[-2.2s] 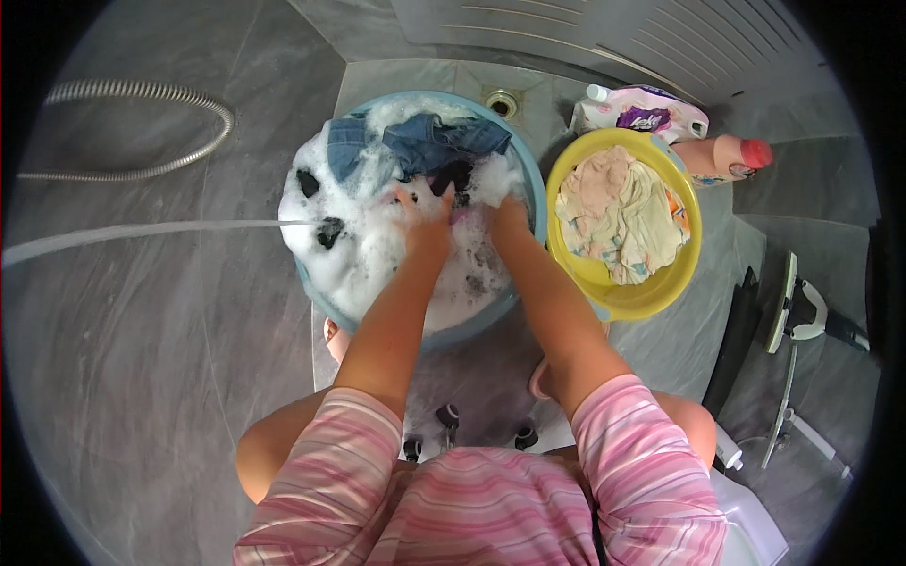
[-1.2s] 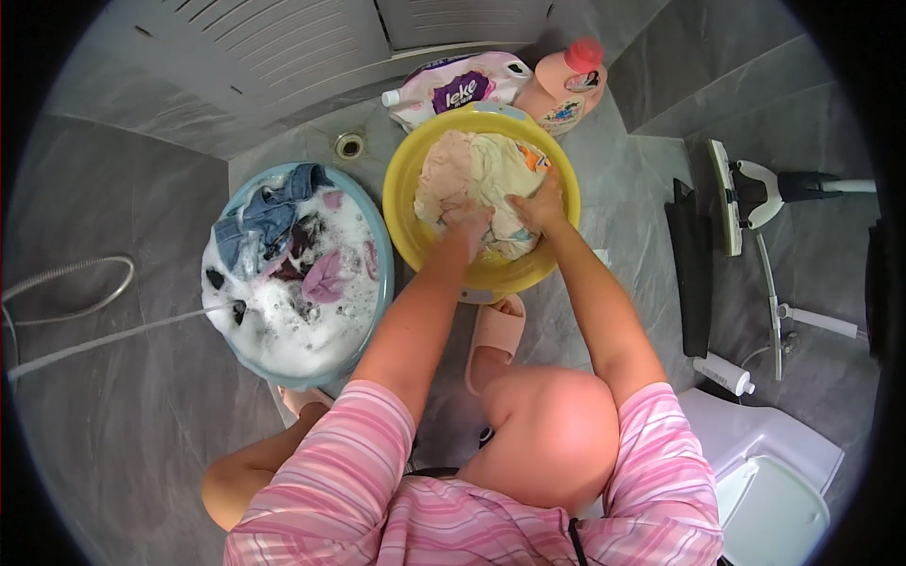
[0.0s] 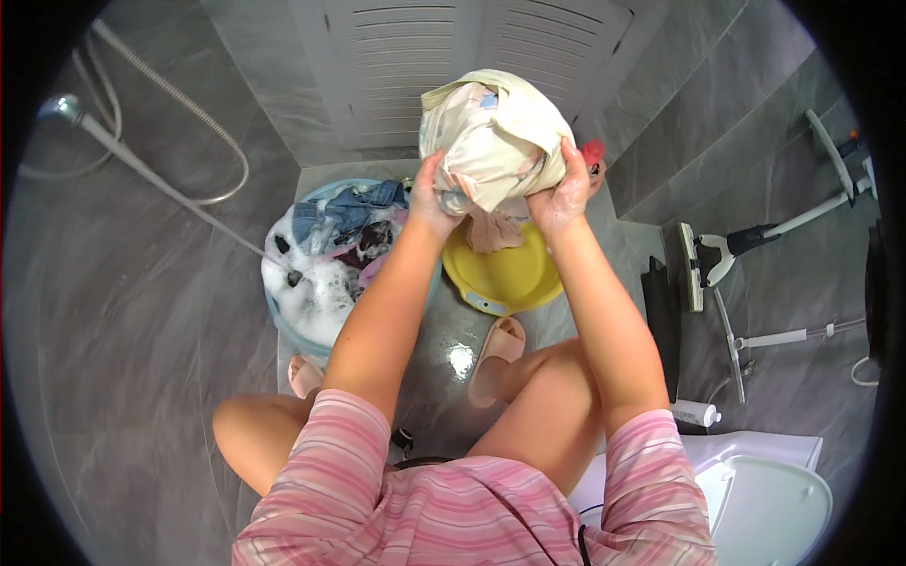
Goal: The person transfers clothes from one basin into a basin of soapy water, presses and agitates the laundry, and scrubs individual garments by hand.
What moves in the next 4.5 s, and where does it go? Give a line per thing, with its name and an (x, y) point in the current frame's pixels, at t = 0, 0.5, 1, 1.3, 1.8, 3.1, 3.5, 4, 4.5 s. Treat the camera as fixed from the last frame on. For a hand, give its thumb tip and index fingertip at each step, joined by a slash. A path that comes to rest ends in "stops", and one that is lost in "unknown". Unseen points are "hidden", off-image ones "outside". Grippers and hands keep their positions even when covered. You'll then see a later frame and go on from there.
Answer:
bundle of cream clothes: (495, 139) (354, 259) (362, 263) (365, 269) (366, 261) (352, 248) stops
small pale pink cloth: (494, 231) (494, 231) (494, 231) (494, 231) (494, 231) (490, 219) (489, 216) (385, 220) (369, 300)
left hand: (436, 155)/(462, 148) (308, 278)/(322, 270) (371, 306)/(350, 273) (373, 308)/(351, 276) (376, 302)/(360, 277) (491, 234)/(470, 223) (485, 221)/(485, 220) (329, 246)/(341, 236) (354, 306)/(319, 286)
right hand: (564, 139)/(542, 122) (400, 235)/(411, 215) unknown

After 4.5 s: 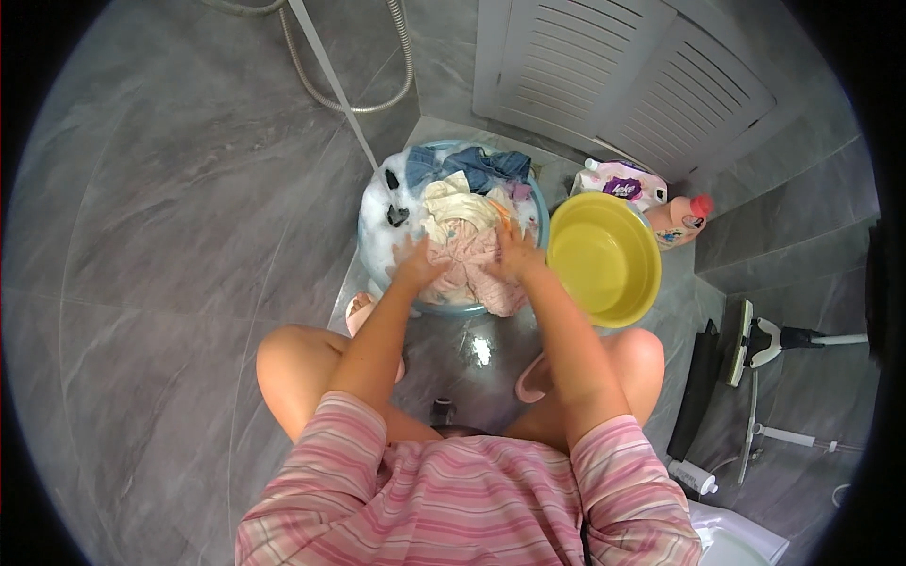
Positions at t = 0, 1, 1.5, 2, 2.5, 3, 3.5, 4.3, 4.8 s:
bundle of cream clothes: (460, 208) (460, 208) (460, 208) (460, 208) (453, 212) (460, 223) (453, 229) (463, 229) (464, 228)
left hand: (445, 262)/(414, 231) (452, 294)/(433, 246) (451, 297)/(447, 296) (447, 278)/(439, 255) (421, 220)/(385, 203) (428, 236)/(403, 225) (441, 243)/(424, 232) (444, 261)/(431, 264) (448, 265)/(440, 269)
right hand: (491, 262)/(508, 217) (488, 274)/(497, 244) (493, 275)/(502, 263) (493, 251)/(505, 233) (455, 195)/(454, 162) (462, 202)/(467, 187) (465, 212)/(472, 201) stops

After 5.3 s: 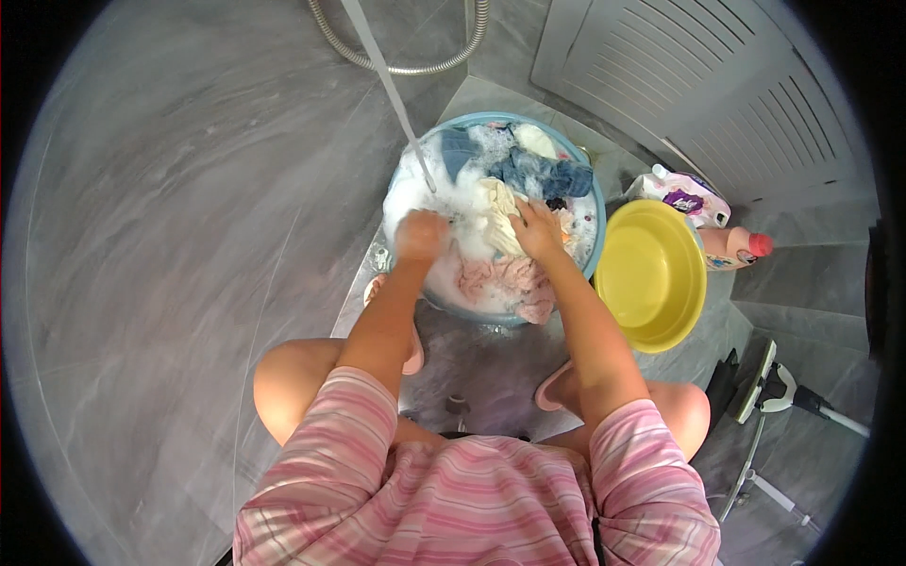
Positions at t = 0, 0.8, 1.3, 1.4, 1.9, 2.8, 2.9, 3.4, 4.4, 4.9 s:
bundle of cream clothes: (503, 215) (498, 210) (499, 215) (495, 214) (495, 203) (501, 201) (497, 203) (490, 196) hidden hidden
small pale pink cloth: (507, 283) (510, 296) (516, 302) (512, 304) (518, 301) (530, 295) stops
left hand: (441, 227)/(433, 223) (495, 274)/(478, 235) (486, 273)/(476, 240) (482, 274)/(473, 242) (469, 265)/(463, 240) (503, 231)/(508, 210) (493, 232)/(494, 213) (502, 230)/(505, 201) (501, 209)/(499, 173) (487, 221)/(504, 193)
right hand: (511, 218)/(518, 200) (502, 275)/(515, 228) (506, 253)/(501, 229) (504, 250)/(497, 228) (507, 253)/(500, 227) (530, 228)/(525, 202) (524, 225)/(519, 203) (522, 234)/(523, 213) (511, 207)/(518, 174) (518, 221)/(522, 207)

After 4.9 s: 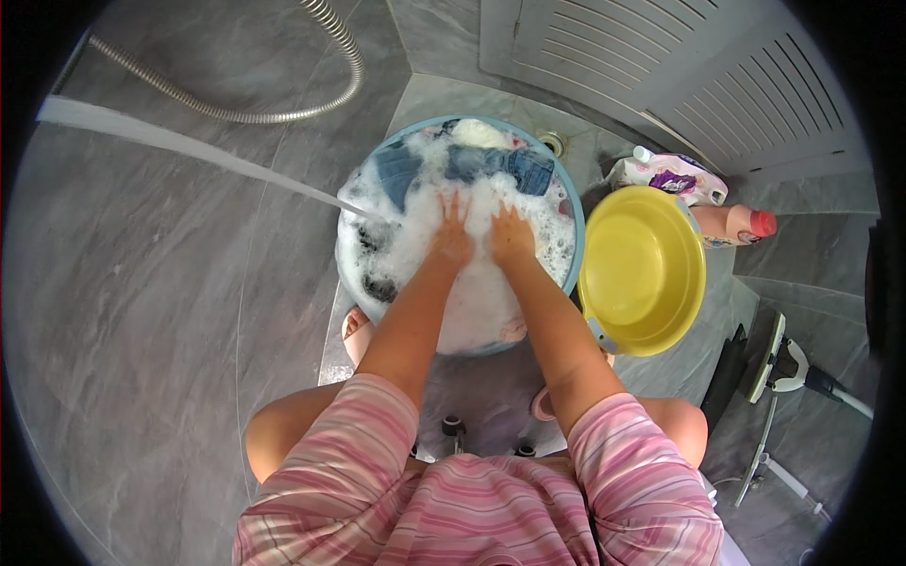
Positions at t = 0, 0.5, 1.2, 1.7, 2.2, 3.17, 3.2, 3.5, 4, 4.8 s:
bundle of cream clothes: hidden (448, 214) (447, 230) (446, 244) (446, 244) (446, 244) (446, 244) (446, 244) (446, 244) hidden
blue denim jeans: (470, 166) (470, 166) (470, 166) (470, 166) (470, 166) (470, 166) (470, 166) (449, 164) (467, 193) (457, 311)
white garment: (478, 134) (478, 134) (478, 134) (478, 134) (478, 134) (478, 134) (478, 134) (457, 133) (470, 166) (487, 261)
left hand: (455, 236)/(470, 203) (467, 278)/(464, 240) (431, 263)/(417, 224) unknown
right hand: (488, 232)/(491, 215) (493, 273)/(485, 242) (432, 243)/(434, 205) unknown

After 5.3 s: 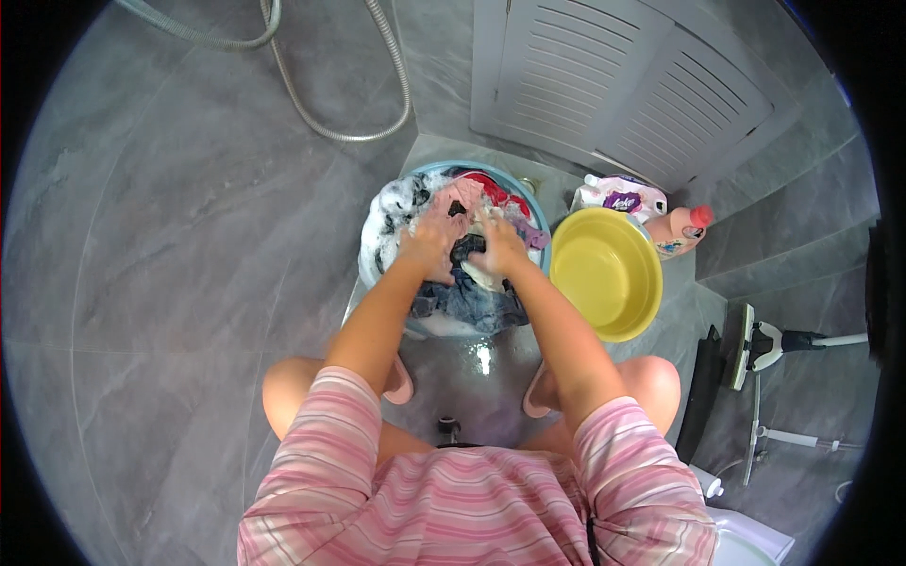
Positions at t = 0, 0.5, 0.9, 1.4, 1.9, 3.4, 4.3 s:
blue denim jeans: (464, 299) (464, 299) (457, 305) (515, 301) (515, 301) hidden hidden
dusty pink garment: (453, 201) (441, 222) (443, 245) (451, 242) (449, 240) (448, 227) (446, 261)
white garment: (488, 248) (485, 241) (484, 262) (487, 257) (486, 257) (485, 296) (483, 279)
left hand: (445, 257)/(441, 235) (428, 270)/(443, 263) (437, 325)/(440, 317) (441, 311)/(442, 311) (440, 312)/(438, 314) (446, 237)/(444, 235) (447, 220)/(433, 235)
right hand: (474, 260)/(480, 225) (499, 286)/(490, 271) (476, 319)/(466, 309) (468, 309)/(465, 309) (465, 309)/(467, 311) (470, 249)/(473, 240) (467, 234)/(468, 219)

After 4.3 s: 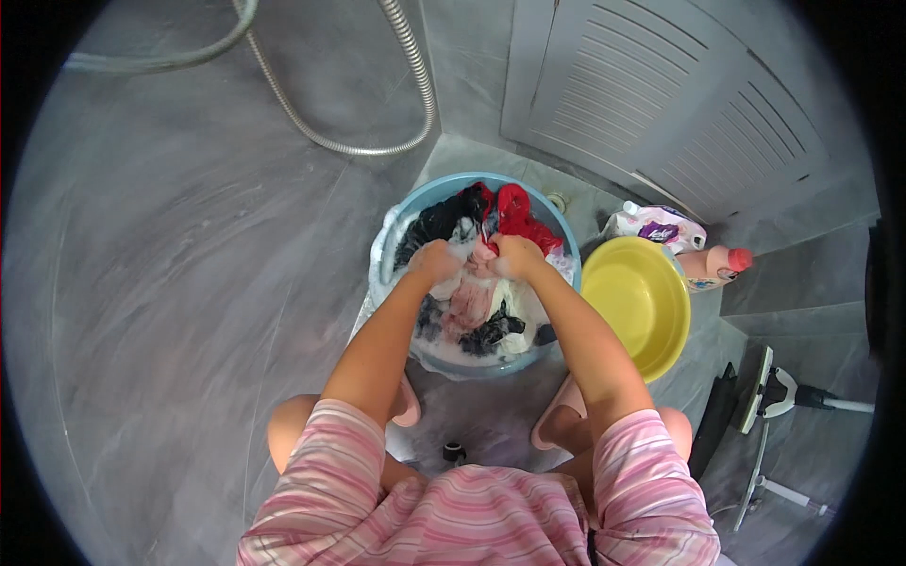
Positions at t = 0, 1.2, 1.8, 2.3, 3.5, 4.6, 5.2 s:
dusty pink garment: (471, 290) (480, 244) (492, 253) (477, 251) (483, 248) (489, 265) (495, 273)
red garment: (520, 219) (524, 275) (534, 280) (521, 263) (530, 255) (540, 272) (546, 284)
black garment: (442, 222) (434, 257) (445, 255) (428, 238) (429, 238) (419, 258) (425, 262)
left hand: (476, 247)/(459, 258) (468, 352)/(454, 340) (470, 348)/(462, 344) (473, 294)/(455, 287) (476, 244)/(462, 237) (479, 239)/(470, 225) (486, 248)/(475, 243)
right hand: (498, 264)/(500, 246) (488, 359)/(483, 342) (492, 352)/(494, 343) (490, 281)/(499, 283) (496, 250)/(508, 242) (489, 242)/(504, 233) (503, 250)/(506, 247)

